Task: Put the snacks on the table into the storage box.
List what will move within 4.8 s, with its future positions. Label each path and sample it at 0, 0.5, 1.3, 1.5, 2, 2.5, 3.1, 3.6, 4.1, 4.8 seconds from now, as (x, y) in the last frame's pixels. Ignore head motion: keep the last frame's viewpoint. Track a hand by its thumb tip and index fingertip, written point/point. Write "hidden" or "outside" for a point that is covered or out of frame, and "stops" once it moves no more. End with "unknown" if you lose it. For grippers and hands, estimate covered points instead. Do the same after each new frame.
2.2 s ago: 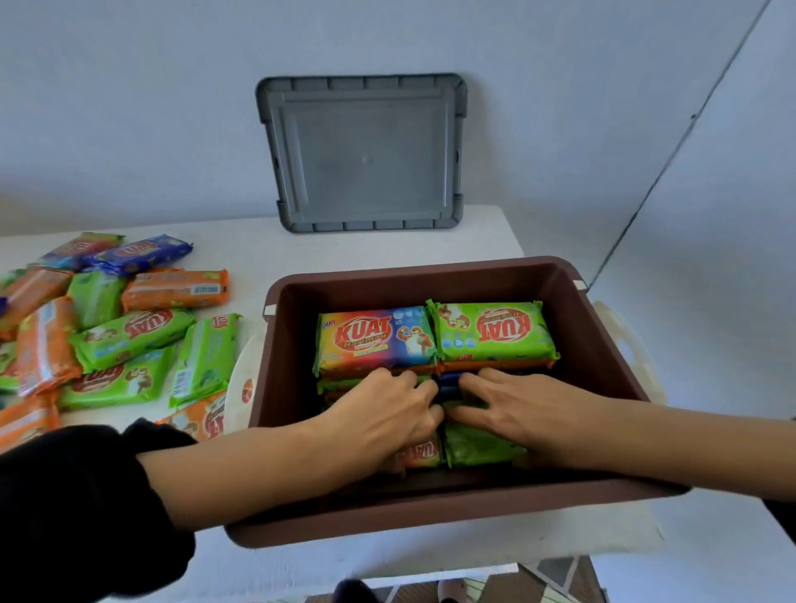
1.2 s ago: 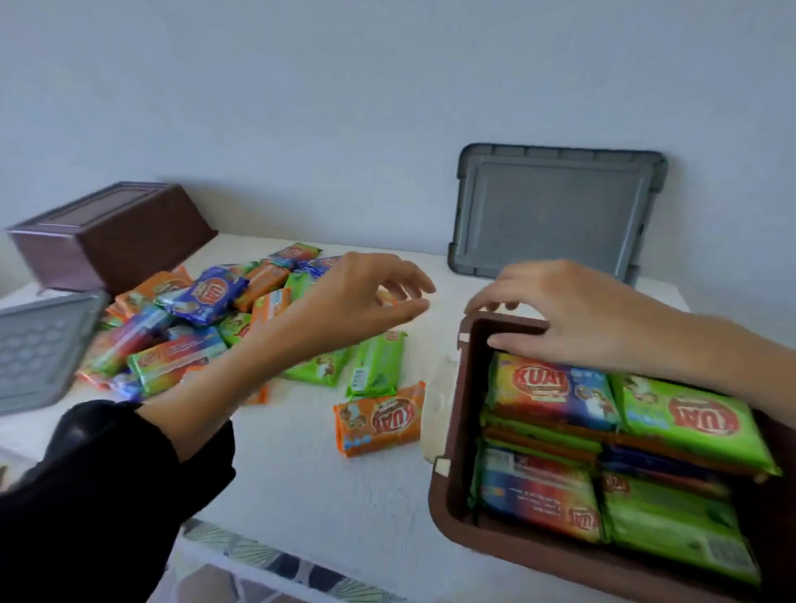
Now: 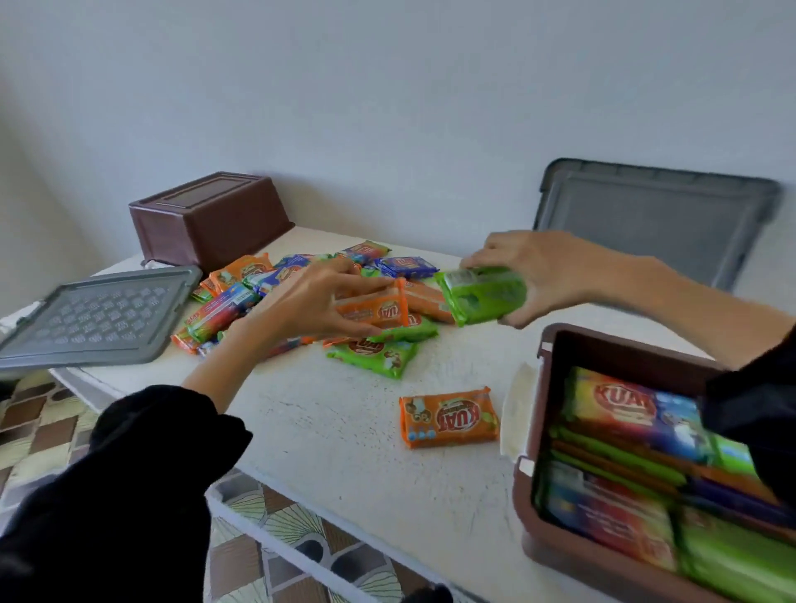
orange snack pack: (367, 311) (628, 470) (622, 527) (627, 528) (606, 499) (606, 499) (606, 499) (606, 499) hidden hidden
green snack pack: (483, 293) outside (774, 571) (773, 567) (794, 575) (794, 575) (794, 575) (794, 575) hidden hidden
rainbow snack pack: (263, 334) (263, 334) (263, 334) (263, 334) (263, 334) (272, 336) (274, 339) (405, 252) (659, 504) (650, 525)
orange snack pack: (448, 418) (448, 418) (448, 418) (448, 418) (448, 418) (450, 422) (440, 418) (579, 269) outside (794, 573)
left hand: (388, 331)/(394, 279) (681, 517)/(709, 447) (632, 540)/(677, 490) (649, 550)/(679, 495) (451, 321)/(457, 297) (279, 362)/(270, 315) (290, 348)/(279, 317) (419, 285)/(423, 231) (692, 556)/(744, 496) (662, 553)/(709, 495)
right hand: (498, 321)/(456, 267) outside/(711, 433) (737, 582)/(674, 484) (737, 578)/(675, 484) (516, 334)/(488, 295) (418, 453)/(365, 402) (425, 435)/(384, 391) (549, 300)/(506, 220) outside/(707, 463) (748, 586)/(681, 473)

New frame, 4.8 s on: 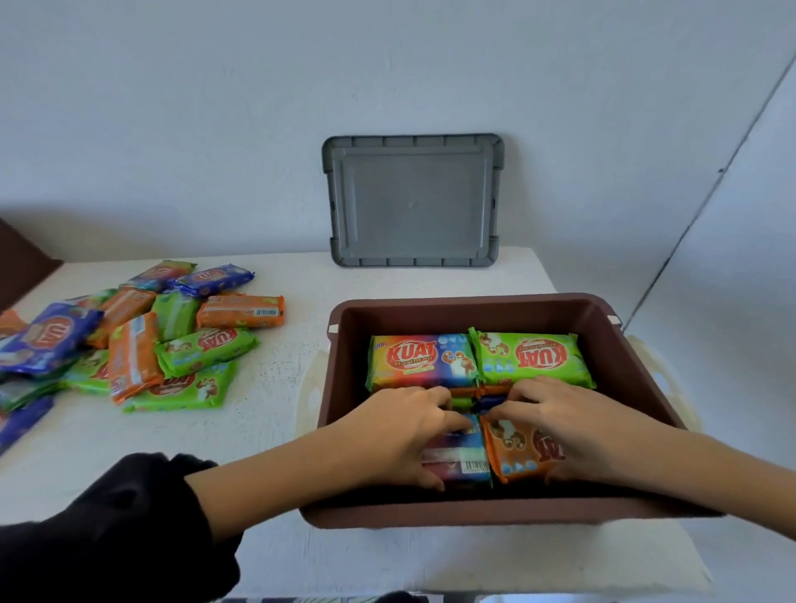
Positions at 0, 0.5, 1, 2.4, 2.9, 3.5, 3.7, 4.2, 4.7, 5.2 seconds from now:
rainbow snack pack: (445, 454) (417, 452) hidden hidden hidden hidden hidden hidden hidden hidden
orange snack pack: (134, 356) (137, 361) (139, 367) (445, 447) (447, 440) (412, 446) stops
orange snack pack: (241, 311) (241, 311) (233, 312) (540, 428) (536, 441) (530, 432) stops
green snack pack: (175, 313) (175, 313) (175, 313) (175, 313) (175, 313) (175, 313) (176, 313) (176, 311) (177, 320) (257, 268)
green snack pack: (205, 348) (205, 348) (205, 348) (205, 348) (205, 348) (205, 348) (205, 348) (209, 347) (228, 329) (359, 239)
left hand: (456, 473)/(484, 408) (234, 280)/(244, 269) (160, 323)/(126, 294) (458, 476)/(495, 409) (449, 458)/(490, 394) (351, 302)/(346, 270) (195, 270)/(190, 250) (196, 315)/(166, 291) (190, 314)/(168, 291) (259, 284)/(268, 222)
right hand: (517, 468)/(464, 399) (327, 315)/(300, 275) (218, 318)/(207, 286) (528, 461)/(482, 377) (532, 458)/(476, 382) (393, 312)/(371, 259) (283, 277)/(259, 237) (223, 367)/(192, 331) (238, 347)/(194, 312) (358, 282)/(318, 204)

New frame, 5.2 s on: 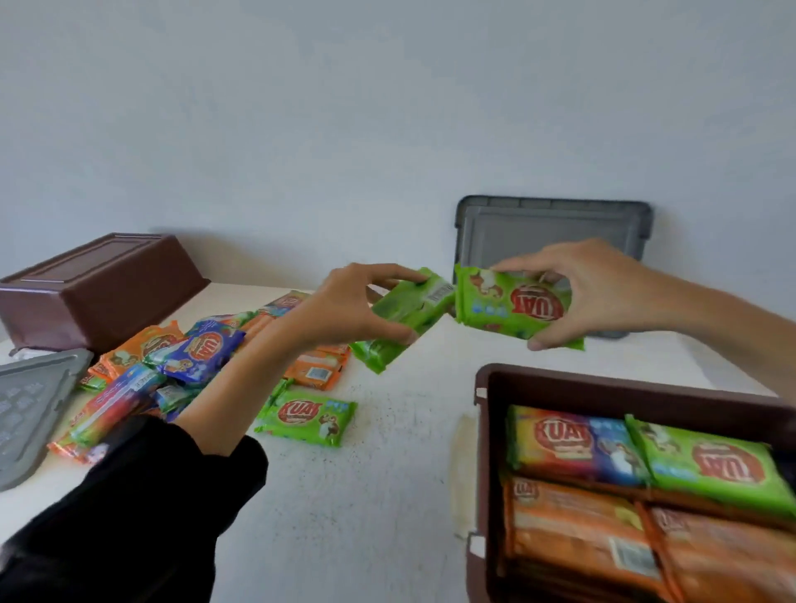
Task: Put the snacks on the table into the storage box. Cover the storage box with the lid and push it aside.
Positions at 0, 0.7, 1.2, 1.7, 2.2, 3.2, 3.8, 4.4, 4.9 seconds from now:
green snack pack: (404, 318) (573, 533) (570, 526) (556, 498) stops
green snack pack: (516, 305) (738, 564) (750, 563) (725, 532) stops
gray plastic lid: (552, 242) (552, 242) (552, 242) (552, 242) (539, 264) (659, 281) outside outside (709, 472)
left hand: (418, 338)/(431, 278) (596, 569)/(666, 500) (654, 553)/(680, 477) (547, 272)/(537, 206) (514, 284)/(483, 221) (600, 267)/(488, 194) (620, 288)/(525, 193) (549, 337)/(520, 263) (513, 467)/(492, 415)
right hand: (521, 352)/(483, 267) outside/(666, 482) (746, 601)/(654, 465) (623, 297)/(621, 241) (589, 303)/(620, 237) (750, 319)/outside outside outside outside

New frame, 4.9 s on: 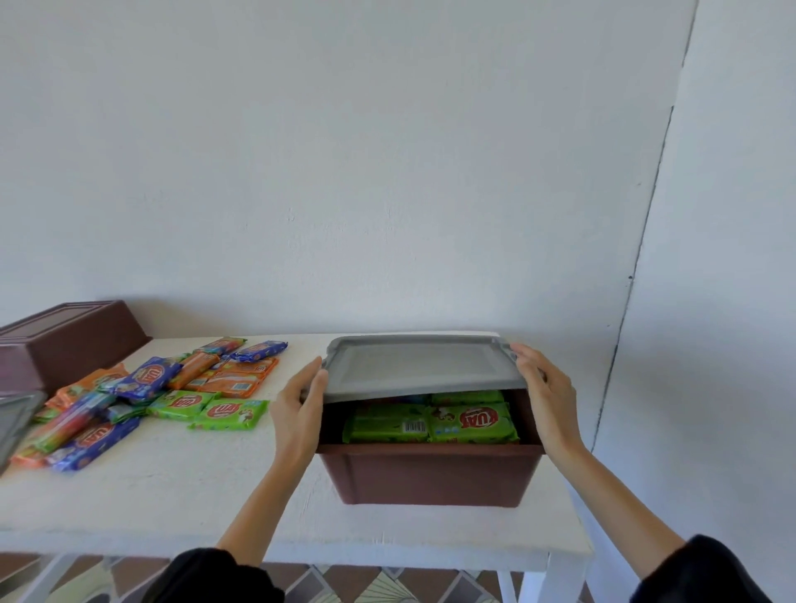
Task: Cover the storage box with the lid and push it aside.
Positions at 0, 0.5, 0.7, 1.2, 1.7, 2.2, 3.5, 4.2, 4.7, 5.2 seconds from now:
gray plastic lid: (420, 366) (427, 388) (431, 389) (429, 398) (425, 396) (428, 397) (421, 330) (414, 297) (412, 293) (398, 297)
brown storage box: (430, 458) (430, 458) (430, 458) (430, 458) (430, 458) (430, 458) (429, 400) (421, 354) (418, 343) (408, 337)
left hand: (322, 370)/(320, 354) (339, 369)/(318, 349) (366, 373)/(347, 349) (373, 394)/(330, 353) (373, 385)/(332, 345) (405, 396)/(357, 359) (408, 332)/(403, 337) (401, 301)/(400, 312) (401, 296)/(400, 297) (397, 304)/(399, 307)
right hand: (521, 360)/(508, 344) (518, 388)/(519, 354) (493, 362)/(511, 334) (486, 390)/(514, 348) (458, 384)/(482, 352) (448, 395)/(474, 363) (441, 324)/(441, 329) (430, 293)/(432, 287) (427, 290)/(429, 282) (431, 299)/(431, 297)

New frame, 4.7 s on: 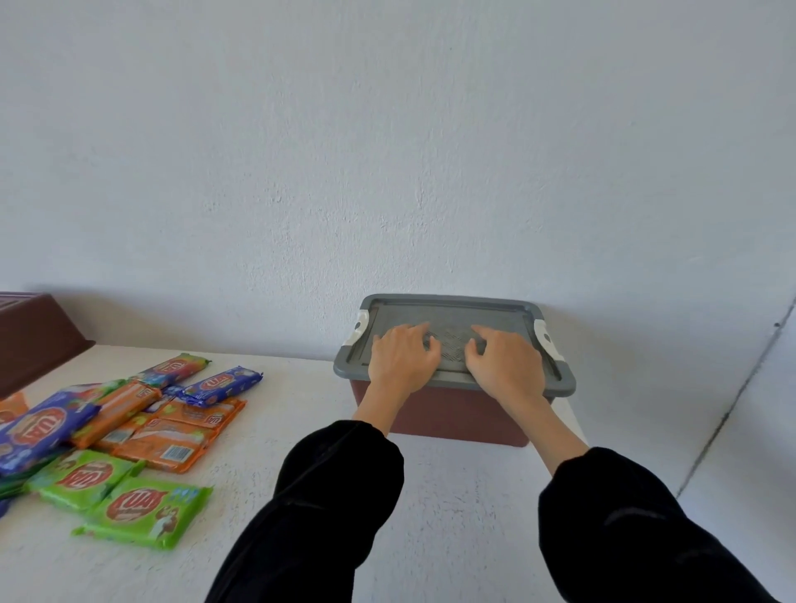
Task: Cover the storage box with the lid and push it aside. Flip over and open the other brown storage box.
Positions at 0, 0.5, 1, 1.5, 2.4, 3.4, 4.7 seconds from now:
brown storage box: (35, 336) (35, 336) (35, 336) (35, 336) (17, 371) (119, 434) (422, 557)
left hand: (431, 335)/(427, 332) (424, 352)/(425, 349) (181, 436)/(191, 393) outside outside outside (368, 523)/(381, 481)
right hand: (473, 331)/(475, 313) (480, 348)/(477, 339) (258, 419)/(281, 377) outside outside outside (466, 531)/(480, 481)

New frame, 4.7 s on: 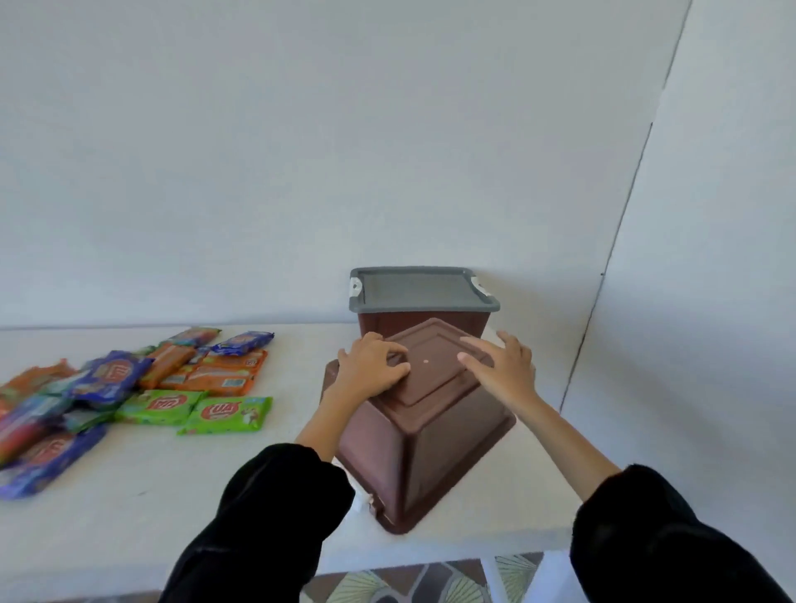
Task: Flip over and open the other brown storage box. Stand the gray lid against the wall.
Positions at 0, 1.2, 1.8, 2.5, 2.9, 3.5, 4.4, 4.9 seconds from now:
brown storage box: (419, 420) (442, 410) (436, 386) (440, 383) (424, 398) (423, 395) (337, 384) hidden
left hand: (408, 362)/(407, 348) (386, 432)/(340, 381) (351, 300)/(339, 312) (373, 369)/(322, 332) (354, 357)/(322, 329) (350, 356)/(327, 335) outside outside
right hand: (460, 351)/(462, 335) (499, 421)/(536, 368) (514, 311)/(501, 311) (520, 380)/(543, 339) (484, 349)/(499, 320) (481, 364)/(497, 333) (79, 392)/(91, 345) outside

